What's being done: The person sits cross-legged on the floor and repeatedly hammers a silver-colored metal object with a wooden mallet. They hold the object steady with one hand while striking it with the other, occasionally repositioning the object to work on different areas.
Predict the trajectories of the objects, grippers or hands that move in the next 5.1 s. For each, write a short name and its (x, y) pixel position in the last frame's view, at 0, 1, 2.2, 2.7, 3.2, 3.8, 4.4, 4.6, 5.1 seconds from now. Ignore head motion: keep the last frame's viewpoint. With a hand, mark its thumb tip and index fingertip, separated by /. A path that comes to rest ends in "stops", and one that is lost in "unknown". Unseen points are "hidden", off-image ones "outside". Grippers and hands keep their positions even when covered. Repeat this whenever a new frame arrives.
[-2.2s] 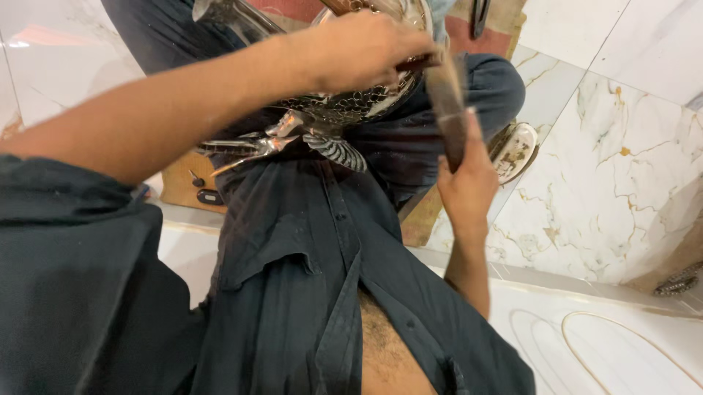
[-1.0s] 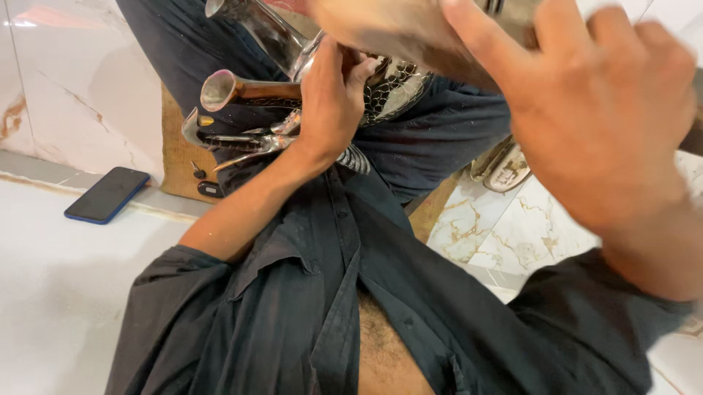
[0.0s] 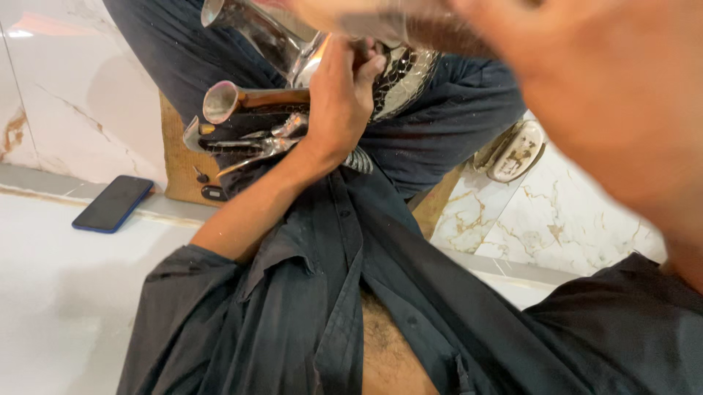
flat wooden mallet: (439, 27) (508, 112) (535, 76) (516, 69) (470, 48) (509, 98) (590, 85) (555, 62) (506, 44)
small metal chisel: (360, 49) (456, 53) (407, 42) (361, 49) (375, 55) (415, 60) (408, 34) (395, 34) (373, 40)
left hand: (379, 55)/(364, 45) (431, 82)/(449, 54) (403, 61)/(414, 32) (387, 58)/(370, 39) (397, 61)/(383, 44) (416, 70)/(417, 44) (412, 51)/(405, 31) (404, 48)/(394, 30) (394, 46)/(381, 28)
right hand: (511, 33)/outside (462, 145)/(519, 105) (542, 112)/(563, 53) (570, 101)/(546, 42) (548, 90)/(563, 53) (512, 132)/(559, 96) (537, 96)/(635, 36) (556, 84)/(595, 31) (561, 81)/(572, 57)

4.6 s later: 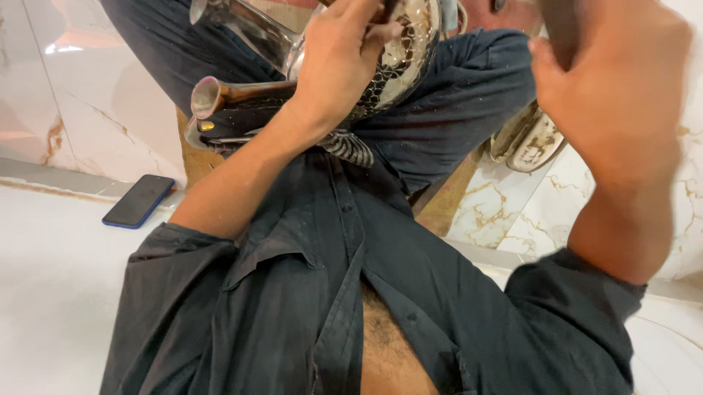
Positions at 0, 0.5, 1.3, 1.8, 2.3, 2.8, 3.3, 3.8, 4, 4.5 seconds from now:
flat wooden mallet: (560, 27) (503, 11) (479, 90) (578, 34) (437, 31) (531, 80) (567, 71) (473, 69) (469, 59) (530, 83)
small metal chisel: (382, 11) (360, 20) (389, 15) (382, 19) (346, 38) (342, 44) (379, 31) (340, 62) (342, 60) (368, 50)
left hand: (394, 26)/(380, 6) (383, 25)/(366, 5) (398, 36)/(388, 9) (392, 33)/(385, 11) (370, 39)/(352, 33) (378, 54)/(360, 28) (381, 57)/(376, 23) (363, 55)/(344, 45) (365, 52)/(342, 48) (375, 69)/(370, 45)
right hand: (564, 54)/outside (569, 50)/(579, 19) (483, 126)/(524, 65) (547, 64)/outside (535, 65)/(487, 10) (488, 112)/(560, 54) (509, 88)/(570, 35) (484, 70)/(437, 15) (488, 68)/(449, 27) (498, 98)/(553, 44)

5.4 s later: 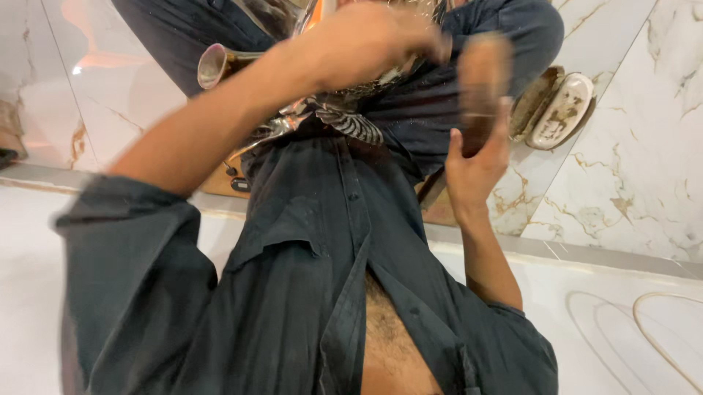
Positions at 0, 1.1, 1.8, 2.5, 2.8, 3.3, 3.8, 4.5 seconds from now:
flat wooden mallet: (480, 99) (438, 32) (457, 107) (545, 78) (465, 59) (471, 51) (516, 57) (483, 65)
small metal chisel: (428, 49) (331, 36) (395, 68) (379, 35) (352, 40) (348, 32) (331, 52) (335, 55)
left hand: (408, 68)/(434, 47) (359, 41)/(338, 32) (377, 77)/(400, 62) (372, 59)/(379, 28) (363, 48)/(349, 26) (356, 51)/(347, 30) (348, 57)/(335, 43) (348, 62)/(339, 49)
right hand: (455, 133)/(504, 102) (486, 53)/outside (470, 122)/(509, 91) (474, 97)/(531, 56) (501, 75)/(471, 28) (494, 77)/(507, 30) (477, 90)/(550, 26) (491, 91)/(486, 49)

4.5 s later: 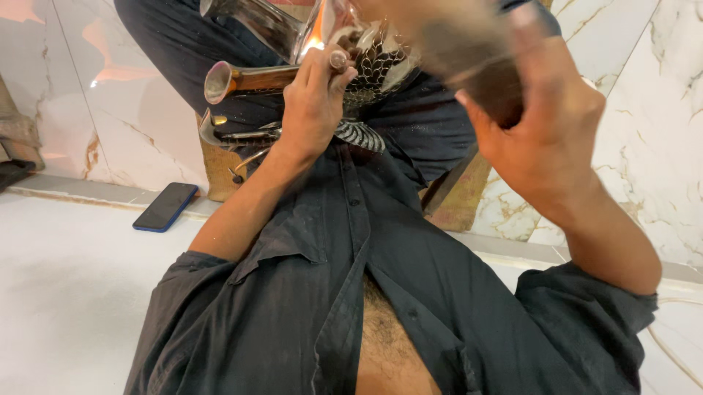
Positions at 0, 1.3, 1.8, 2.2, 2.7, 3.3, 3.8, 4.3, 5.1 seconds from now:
silver metal elephant statue: (368, 57) (356, 20) (345, 12) outside outside outside outside outside outside
flat wooden mallet: (481, 66) hidden (447, 179) (447, 179) (447, 179) (447, 179) (447, 179) (447, 179) (482, 173)
small metal chisel: (336, 64) outside outside outside outside outside outside outside outside
left hand: (349, 70)/(340, 58) (242, 4)/outside outside outside outside outside outside outside outside
right hand: (491, 92)/(483, 48) (471, 136)/(476, 128) (312, 144)/(321, 132) (300, 112)/(310, 101) (262, 83)/(282, 65) (341, 94)/(365, 49) (281, 43)/(296, 18) (555, 83)/(578, 82) (497, 150)/(519, 140)

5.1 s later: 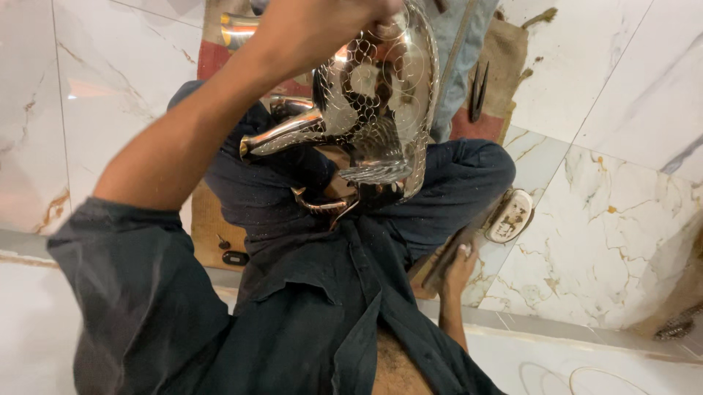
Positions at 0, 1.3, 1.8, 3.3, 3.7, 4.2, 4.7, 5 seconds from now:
flat wooden mallet: (448, 258) (615, 10) outside (554, 87) outside outside (625, 22) (595, 72)
small metal chisel: (387, 16) outside outside (452, 11) outside outside outside (460, 11)
left hand: (390, 5)/(378, 9) (421, 11)/outside outside (425, 42)/(452, 29) (413, 9)/outside outside (428, 26)/outside (430, 35)/(483, 12)
right hand: (458, 239)/(474, 230) (551, 72)/outside outside/(624, 7) (506, 133)/(584, 93) (583, 60)/outside (585, 28)/(629, 5) (558, 63)/outside (530, 116)/(639, 67)

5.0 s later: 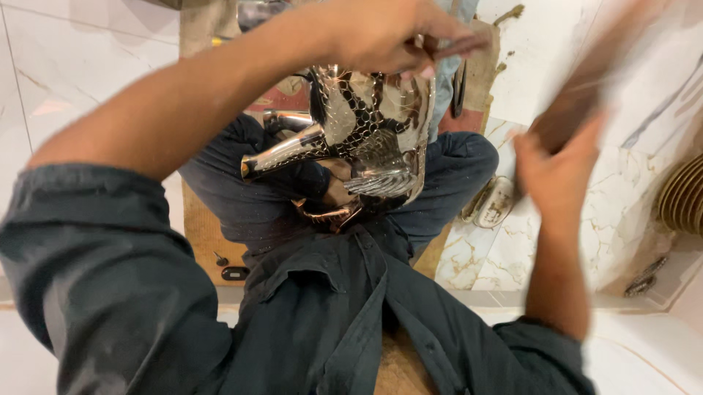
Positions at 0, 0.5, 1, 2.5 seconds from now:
flat wooden mallet: (573, 101) (563, 114) (606, 80) (595, 78)
small metal chisel: (456, 48) (455, 52) (421, 29) hidden
left hand: (430, 68)/(476, 49) (427, 69)/(453, 62) (411, 56)/(413, 39) (416, 61)/(407, 59)
right hand: (516, 127)/(606, 90) (508, 144)/(578, 104) (551, 103)/(596, 21) (558, 96)/(596, 69)

